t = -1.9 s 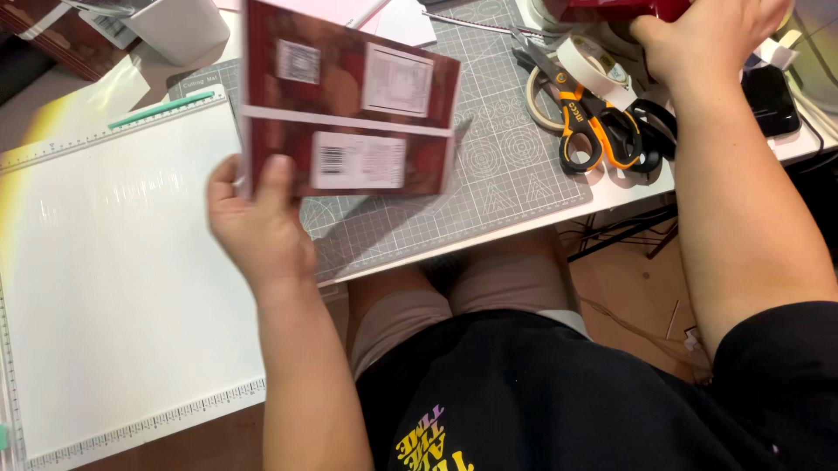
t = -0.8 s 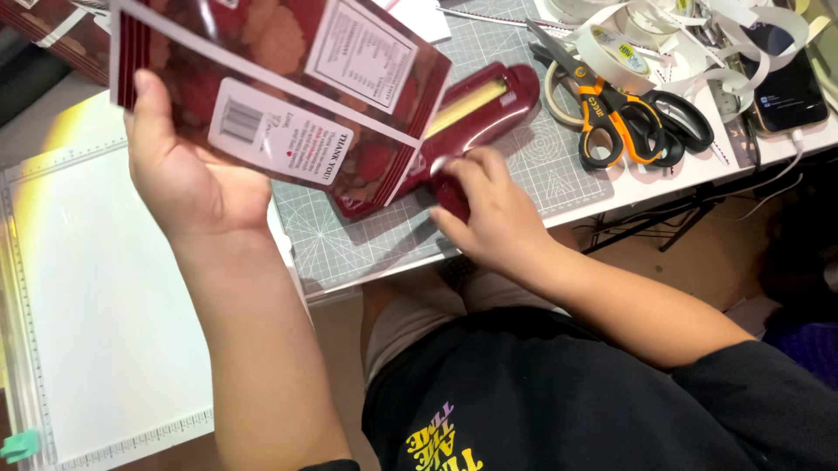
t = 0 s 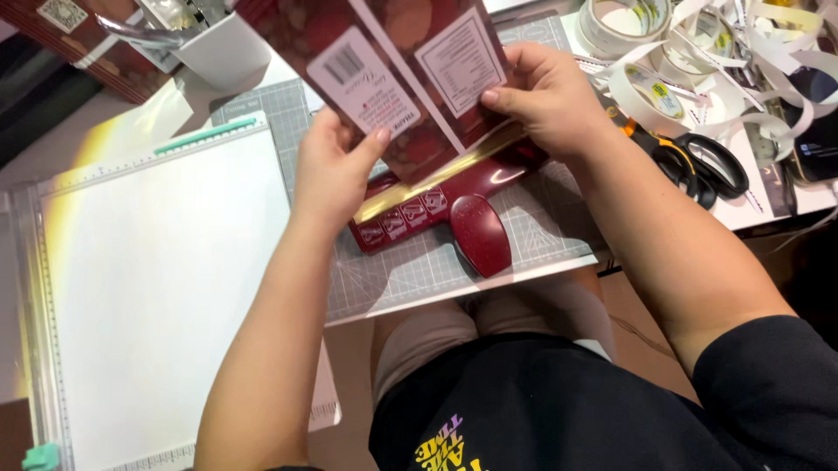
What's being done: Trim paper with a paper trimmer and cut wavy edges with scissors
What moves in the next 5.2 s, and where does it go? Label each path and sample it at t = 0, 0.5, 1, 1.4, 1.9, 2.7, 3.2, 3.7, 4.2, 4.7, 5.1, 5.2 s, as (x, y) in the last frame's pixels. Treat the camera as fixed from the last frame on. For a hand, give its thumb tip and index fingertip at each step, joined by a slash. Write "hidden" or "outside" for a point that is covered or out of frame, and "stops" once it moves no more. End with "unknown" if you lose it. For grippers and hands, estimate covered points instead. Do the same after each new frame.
maroon printed paper chip bag: (399, 72) (395, 59) (397, 64) (400, 66) (428, 42) (453, 76) (441, 64) (395, 71) (402, 70) (438, 95) stops
left hand: (387, 130)/(375, 100) (381, 136)/(374, 107) (398, 147)/(399, 129) (398, 149)/(398, 130) (396, 158)/(382, 171) (409, 191)/(403, 181) (393, 246)/(376, 171) (350, 168)/(343, 106) (387, 120)/(385, 98) (403, 128)/(406, 119) (402, 131)/(404, 119) (402, 133)/(403, 126)
right hand: (484, 99)/(485, 74) (483, 105)/(481, 82) (483, 109)/(479, 88) (484, 111)/(481, 90) (505, 97)/(500, 59) (536, 81)/(517, 68) (494, 69)/(491, 28) (462, 83)/(466, 48) (467, 91)/(471, 61) (489, 102)/(492, 80) stops

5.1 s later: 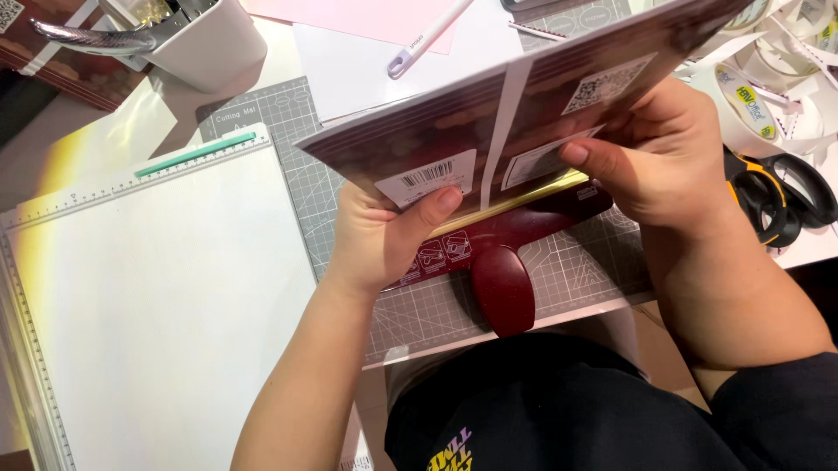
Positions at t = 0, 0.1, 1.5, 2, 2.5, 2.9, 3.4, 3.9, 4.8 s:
maroon printed paper chip bag: (498, 137) (497, 135) (477, 105) (464, 113) (459, 133) (477, 121) (461, 98) stops
left hand: (457, 190)/(457, 171) (455, 191)/(454, 177) (439, 214)/(442, 194) (421, 220)/(422, 209) (421, 218)/(416, 202) (420, 229)/(420, 209) (413, 235)/(402, 233) (406, 235)/(396, 235) (443, 184)/(444, 167)
right hand: (572, 152)/(571, 118) (570, 151)/(570, 118) (541, 166)/(533, 137) (536, 171)/(525, 141) (543, 175)/(531, 139) (542, 175)/(532, 143) (540, 175)/(526, 150) stops

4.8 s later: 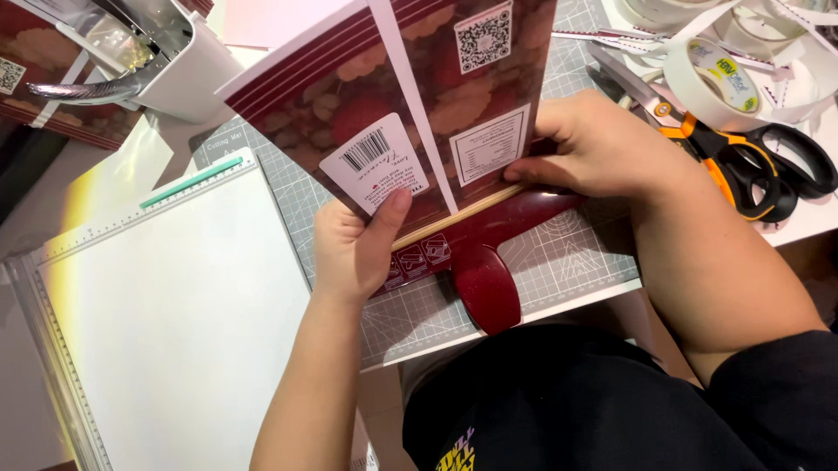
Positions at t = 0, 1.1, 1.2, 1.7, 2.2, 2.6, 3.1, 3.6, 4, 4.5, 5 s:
maroon printed paper chip bag: (416, 111) (413, 115) (404, 109) (437, 153) (447, 167) (444, 165) (449, 170) (447, 170) (438, 163) (442, 171) (446, 175)
maroon paper crimper with gold rollers: (469, 232) (472, 227) (469, 227) (464, 258) (458, 273) (455, 272) (455, 280) (455, 280) (459, 273) (453, 280) (451, 280)
left hand: (405, 193)/(409, 175) (393, 189)/(369, 156) (384, 193)/(313, 147) (412, 301)/(379, 208) (400, 310)/(371, 193) (396, 308)/(357, 190) (403, 305)/(352, 194) (405, 296)/(352, 204) (414, 288)/(349, 203) (401, 295)/(346, 195) (396, 302)/(338, 194)
right hand: (506, 176)/(484, 153) (590, 143)/(565, 139) (589, 147)/(568, 137) (605, 243)/(598, 204) (586, 315)/(602, 234) (603, 323)/(610, 233) (607, 323)/(601, 243) (615, 285)/(602, 263) (625, 225)/(598, 242) (638, 263)/(607, 237) (618, 304)/(600, 250)

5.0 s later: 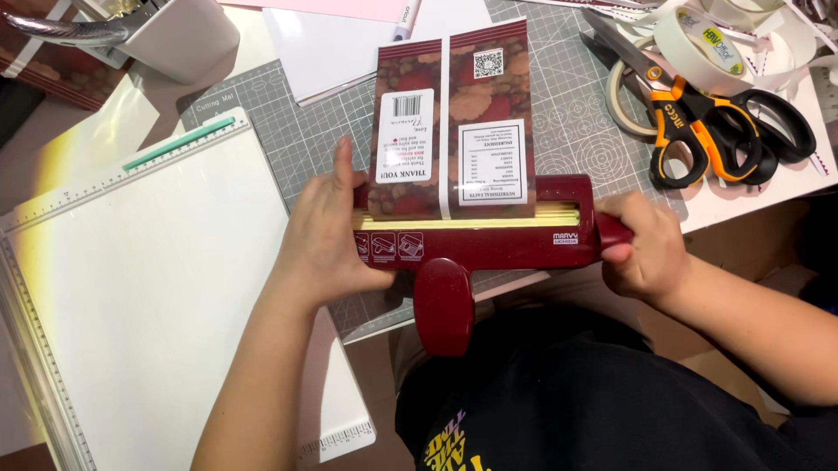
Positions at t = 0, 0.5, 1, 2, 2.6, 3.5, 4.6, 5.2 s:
maroon printed paper chip bag: (449, 131) (442, 125) (447, 130) (432, 99) (450, 300) (448, 92) (443, 76) (447, 85)
maroon paper crimper with gold rollers: (452, 239) (457, 236) (459, 236) (466, 224) stops
left hand: (396, 264)/(341, 142) (411, 260)/(349, 145) (405, 262)/(356, 142) (383, 160)/(375, 134) (365, 236)/(365, 180) (394, 215)/(383, 160) (395, 199)/(391, 200) (399, 206)/(402, 197)
right hand: (617, 257)/(596, 212) (609, 187)/(602, 204) (608, 206)/(602, 200) (602, 182)/(607, 154) (560, 242)/(520, 219) (546, 181)/(532, 79) (532, 123)/(542, 73) (551, 149)/(569, 106)

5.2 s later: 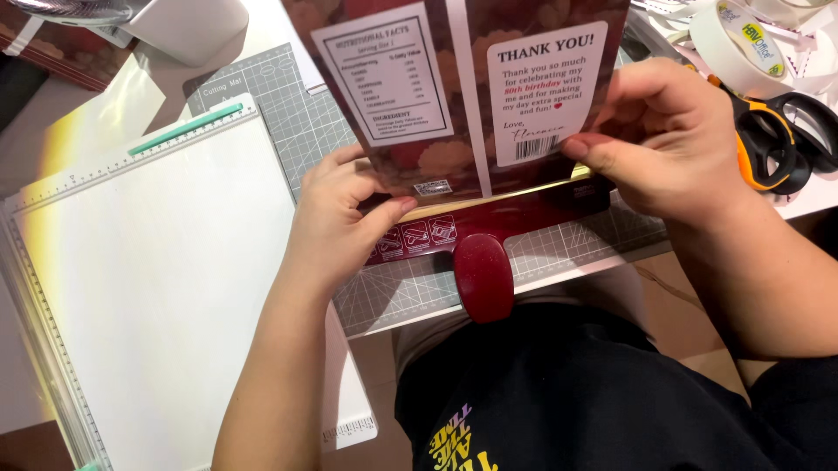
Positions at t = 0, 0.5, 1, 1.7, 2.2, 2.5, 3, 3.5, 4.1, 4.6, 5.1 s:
maroon printed paper chip bag: (465, 79) (457, 91) (472, 79) (474, 64) (497, 160) (500, 150) (479, 95) (461, 91) (475, 89) (479, 83) (471, 65)
left hand: (409, 202)/(413, 192) (408, 206)/(416, 189) (409, 207)/(413, 201) (441, 175)/(385, 76) (443, 205)/(458, 184) (443, 203)/(458, 185) (445, 174)/(449, 155) (442, 174)/(444, 151) (446, 174)/(449, 160) (449, 170)/(452, 149) (444, 154)/(440, 114)
right hand: (571, 150)/(593, 106) (570, 167)/(592, 124) (560, 147)/(574, 104) (557, 152)/(563, 124) (572, 176)/(579, 159) (571, 180)/(573, 154) (555, 155)/(556, 130) (563, 169)/(551, 141) (562, 157)/(546, 144) (621, 161)/(602, 151) (612, 149)/(597, 154)

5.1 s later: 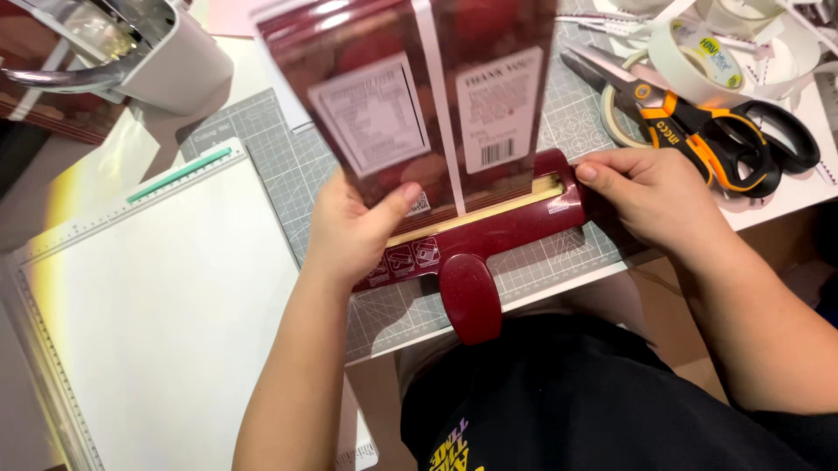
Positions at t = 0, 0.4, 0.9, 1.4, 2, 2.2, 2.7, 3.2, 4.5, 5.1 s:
maroon printed paper chip bag: (435, 105) (430, 124) (433, 140) (440, 149) (449, 159) (449, 167) (455, 171) (441, 157) (443, 158) (428, 146)
maroon paper crimper with gold rollers: (462, 235) (465, 245) (457, 260) (458, 266) (459, 270) (453, 284) (453, 287) (454, 267) (456, 268) (445, 260)
left hand: (417, 188)/(411, 150) (425, 300)/(364, 203) (412, 290)/(368, 218) (418, 284)/(369, 221) (415, 290)/(371, 222) (407, 299)/(371, 221) (410, 298)/(370, 225) (419, 284)/(366, 223) (414, 293)/(366, 224) (402, 293)/(369, 208)
right hand: (582, 169)/(571, 173) (591, 187)/(571, 176) (607, 211)/(587, 230) (607, 201)/(614, 256) (610, 205)/(601, 233) (608, 290)/(607, 210) (606, 303)/(604, 242) (601, 187)/(608, 222) (584, 181)/(597, 249) (604, 232)/(591, 191)

